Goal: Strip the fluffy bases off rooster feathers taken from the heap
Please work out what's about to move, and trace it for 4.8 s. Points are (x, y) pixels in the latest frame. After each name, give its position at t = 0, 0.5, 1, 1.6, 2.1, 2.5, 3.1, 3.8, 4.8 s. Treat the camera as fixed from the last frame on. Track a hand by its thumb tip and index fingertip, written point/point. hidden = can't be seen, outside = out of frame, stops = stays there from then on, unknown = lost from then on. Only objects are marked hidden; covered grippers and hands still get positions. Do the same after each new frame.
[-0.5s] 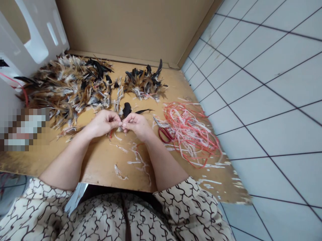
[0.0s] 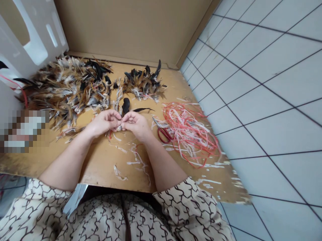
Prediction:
bunch of long black feathers: (126, 107) (127, 108) (129, 110) (128, 109) (123, 109) (124, 109) (123, 110) (138, 106) (128, 92)
left hand: (127, 123)/(121, 120) (123, 125)/(122, 120) (127, 125)/(124, 122) (127, 122)/(123, 121) (118, 119)/(117, 118) (125, 121)/(119, 120) (122, 122)/(118, 122) (128, 123)/(121, 118) (120, 113)/(117, 112)
right hand: (120, 125)/(124, 121) (120, 123)/(123, 121) (126, 123)/(122, 125) (126, 119)/(124, 122) (127, 124)/(122, 122) (125, 125)/(120, 126) (127, 126)/(123, 128) (125, 110)/(128, 120) (120, 111)/(125, 116)

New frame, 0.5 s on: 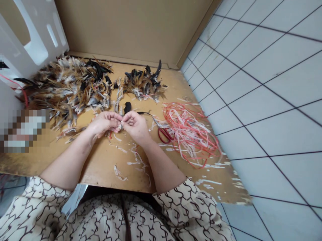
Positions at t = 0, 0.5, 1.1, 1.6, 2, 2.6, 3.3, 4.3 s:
bunch of long black feathers: (127, 108) (129, 110) (129, 109) (124, 109) (124, 109) (123, 110) (138, 107) (128, 92)
left hand: (124, 125)/(123, 120) (128, 125)/(124, 122) (128, 122)/(124, 121) (118, 119)/(117, 118) (126, 122)/(119, 120) (123, 122)/(118, 122) (129, 123)/(122, 118) (121, 113)/(117, 112)
right hand: (121, 123)/(123, 121) (127, 123)/(122, 125) (127, 119)/(125, 122) (127, 124)/(123, 122) (125, 125)/(121, 126) (127, 126)/(123, 128) (125, 110)/(129, 120) (120, 111)/(126, 117)

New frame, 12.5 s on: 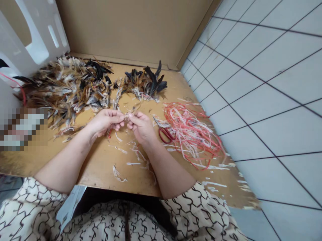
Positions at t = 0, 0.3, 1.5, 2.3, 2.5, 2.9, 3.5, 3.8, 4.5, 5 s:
small brown feather tuft: hidden hidden hidden hidden hidden hidden (88, 106) (109, 107) (121, 111) (123, 111)
left hand: (129, 119)/(125, 120) (129, 119)/(126, 120) (130, 118)/(125, 120) (125, 117)/(121, 118) (97, 110)/(95, 111) (82, 109)/(78, 108) (90, 109)/(87, 110) (111, 110)/(102, 113) (128, 118)/(118, 117) (129, 117)/(119, 117)
right hand: (126, 114)/(131, 116) (127, 112)/(131, 116) (123, 116)/(127, 117) (124, 115)/(130, 118) (125, 115)/(131, 118) (124, 116)/(131, 120) (124, 117)/(130, 120) (123, 116)/(130, 120) (121, 118)/(125, 122) (122, 117)/(126, 123)

